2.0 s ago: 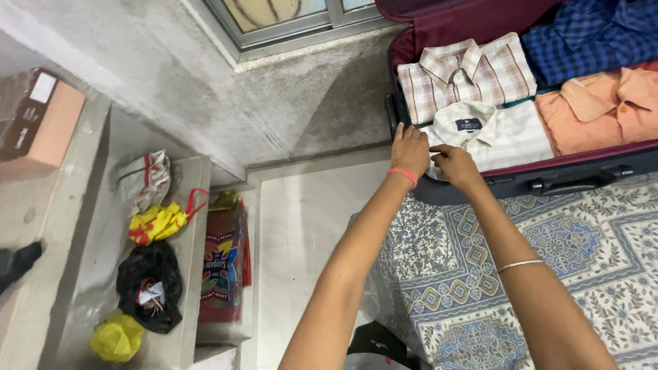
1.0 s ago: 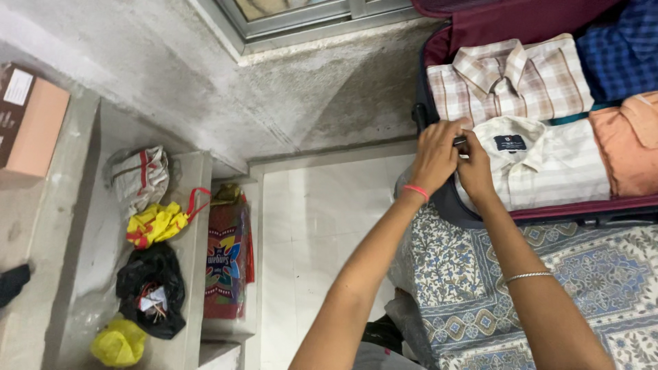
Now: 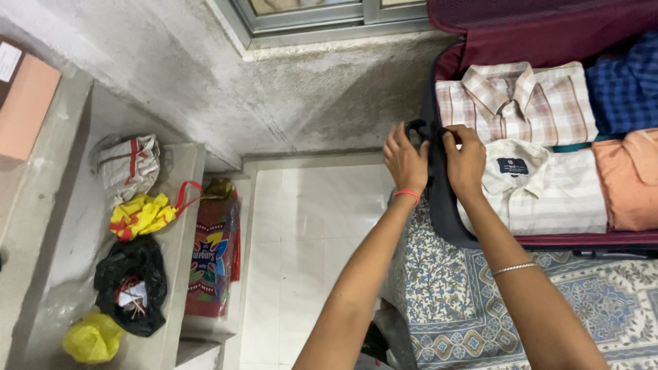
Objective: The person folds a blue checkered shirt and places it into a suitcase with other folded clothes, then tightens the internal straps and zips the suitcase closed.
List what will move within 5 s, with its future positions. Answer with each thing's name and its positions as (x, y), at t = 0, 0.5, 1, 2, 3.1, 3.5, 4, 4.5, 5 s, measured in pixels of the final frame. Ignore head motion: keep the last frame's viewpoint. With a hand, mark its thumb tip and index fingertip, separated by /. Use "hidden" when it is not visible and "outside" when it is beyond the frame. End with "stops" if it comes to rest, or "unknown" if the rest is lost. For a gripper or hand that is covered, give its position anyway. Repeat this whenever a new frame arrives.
black strap with round buckle: (442, 134) (478, 144) (506, 151) (512, 138) (520, 130) (508, 144) (508, 144) (497, 149) (498, 152)
black suitcase pull handle: (410, 128) (409, 152) stops
left hand: (425, 142)/(402, 128) (466, 136)/(471, 131) (518, 162)/(514, 143) (507, 139)/(503, 136) (643, 114)/(625, 121) (620, 122)/(610, 126) (613, 125)/(608, 130) (604, 129)/(600, 134) (611, 132)/(604, 135)
right hand: (446, 132)/(446, 128) (488, 145)/(487, 122) (535, 152)/(535, 151) (533, 141)/(532, 138) outside outside outside outside outside

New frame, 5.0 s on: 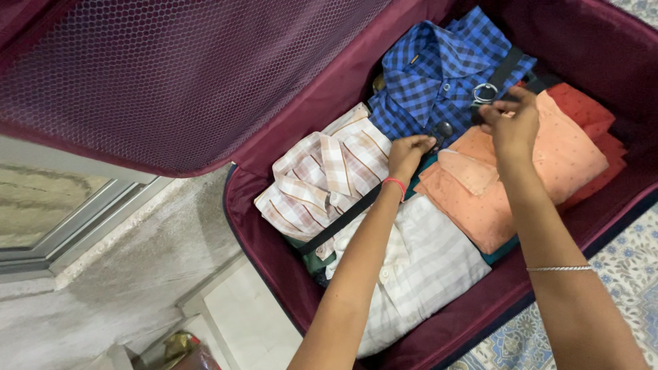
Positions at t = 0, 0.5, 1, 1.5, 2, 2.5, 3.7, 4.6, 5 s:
black strap with round buckle: (358, 209) (359, 205) (359, 208) (356, 209) (355, 205) (400, 193) (371, 219) (384, 205) (385, 207)
black strap with metal ring: (504, 78) (498, 95) (499, 90) (496, 90) (497, 88) (496, 86) (456, 165) stops
white striped folded shirt: (416, 267) (416, 267) (416, 267) (416, 267) (416, 267) (416, 267) (417, 269) (428, 254) (428, 253)
left hand: (433, 140)/(432, 140) (435, 142)/(434, 142) (435, 143)/(434, 141) (431, 140)/(434, 138) (429, 143)/(432, 140) (430, 146)/(433, 145) (340, 266)/(345, 264) (362, 242)/(360, 240) (371, 248)/(361, 239)
right hand: (487, 110)/(509, 91) (468, 138)/(456, 135) (463, 128)/(457, 114) (457, 134)/(449, 112) (460, 130)/(451, 104) (475, 128)/(456, 103) (355, 251)/(356, 248) (370, 265)/(376, 266) (366, 280)/(365, 273)

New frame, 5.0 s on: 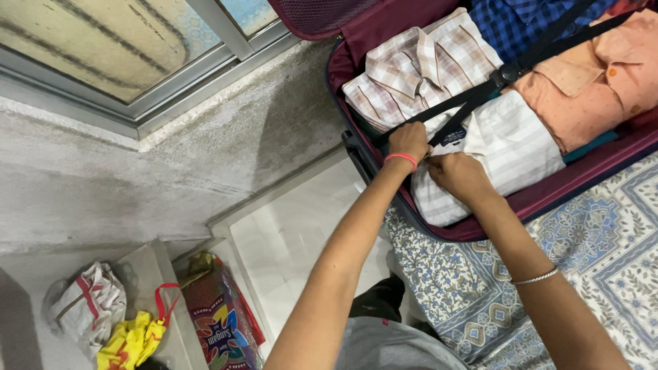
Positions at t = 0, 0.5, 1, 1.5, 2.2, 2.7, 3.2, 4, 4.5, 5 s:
black strap with round buckle: (455, 110) (446, 112) (449, 113) (452, 106) (452, 106) (449, 103) (449, 107) (466, 108) (461, 97) (429, 78)
white striped folded shirt: (493, 152) (493, 153) (491, 147) (489, 156) (490, 155) (462, 166) stops
left hand: (432, 152)/(423, 143) (415, 136)/(412, 138) (418, 141)/(418, 139) (398, 123)/(397, 122) (399, 124)/(395, 123) (406, 112)/(407, 112) (422, 133)/(428, 130) (422, 119)/(420, 111) (447, 108)/(447, 104) (519, 55)/(524, 49)
right hand: (431, 167)/(429, 164) (426, 167)/(423, 159) (415, 182)/(406, 179) (413, 136)/(408, 132) (400, 165)/(393, 160) (469, 113)/(458, 106) (461, 101)/(473, 109) (489, 117)/(486, 107) (491, 128)/(494, 116) (584, 62)/(572, 55)

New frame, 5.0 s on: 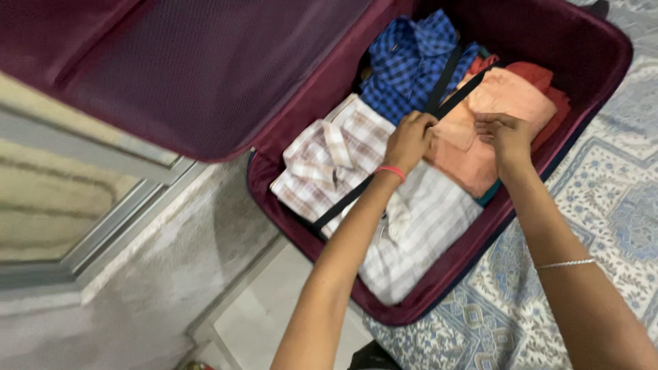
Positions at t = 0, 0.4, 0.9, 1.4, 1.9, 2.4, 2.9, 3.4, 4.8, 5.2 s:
black strap with metal ring: (452, 88) (463, 75) (472, 71) (482, 76) (464, 88) (448, 103) (441, 98) (452, 107) stops
left hand: (431, 129)/(434, 122) (463, 93)/(459, 88) (484, 51)/(484, 56) (479, 82)/(475, 83) (463, 45)/(464, 45) (465, 47)/(453, 52) (457, 24)/(459, 34) (444, 46)/(440, 43) (411, 188)/(406, 175) (400, 177)/(393, 167)
right hand: (489, 120)/(477, 116) (487, 109)/(482, 86) (495, 89)/(498, 62) (498, 84)/(504, 82) (484, 36)/(483, 42) (471, 53)/(482, 53) (476, 47)/(481, 43) (457, 66)/(462, 60) (469, 156)/(467, 147) (423, 178)/(426, 170)

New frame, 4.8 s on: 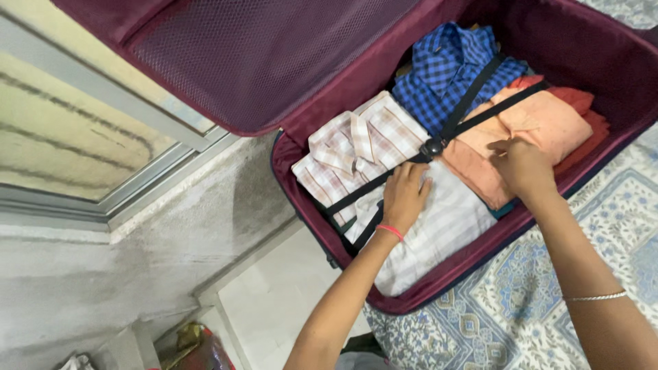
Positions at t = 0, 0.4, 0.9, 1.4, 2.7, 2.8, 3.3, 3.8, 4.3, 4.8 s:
black strap with round buckle: (375, 185) (375, 185) (375, 185) (375, 185) (399, 193) (400, 191) (405, 187) (395, 194) (398, 225) (398, 225)
left hand: (430, 182)/(426, 167) (419, 170)/(413, 160) (419, 173)/(418, 166) (432, 198)/(431, 174) (364, 193)/(368, 187) (368, 197)/(371, 191) (383, 201)/(382, 200) (371, 192)/(373, 186) (410, 227)/(408, 203) (403, 258)/(403, 236)
right hand: (494, 158)/(492, 149) (443, 174)/(447, 167) (449, 192)/(437, 176) (445, 187)/(440, 173) (416, 187)/(407, 183) (406, 202)/(398, 197) (396, 222)/(389, 208) (434, 177)/(429, 159) (441, 217)/(441, 188) (455, 237)/(443, 221)

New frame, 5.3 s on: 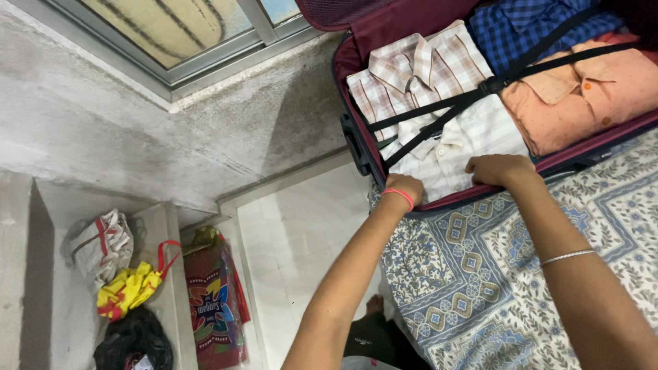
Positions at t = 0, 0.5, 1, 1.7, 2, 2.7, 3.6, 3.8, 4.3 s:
white striped folded shirt: (452, 152) (467, 150) (468, 152) (470, 152) (460, 151) (461, 148) (433, 157) stops
left hand: (415, 193)/(413, 190) (389, 144)/(387, 146) (389, 144)/(389, 146) (391, 134)/(391, 132) (414, 171)/(406, 164) (455, 179)/(441, 178) (470, 155)/(471, 130) (477, 132)/(481, 113) (527, 116)/(531, 96)
right hand: (477, 180)/(468, 169) (408, 149)/(406, 146) (404, 156)/(395, 148) (404, 145)/(398, 136) (494, 133)/(514, 122) (499, 121)/(500, 100) (489, 135)/(492, 106) (486, 143)/(496, 114) (566, 87)/(574, 80)

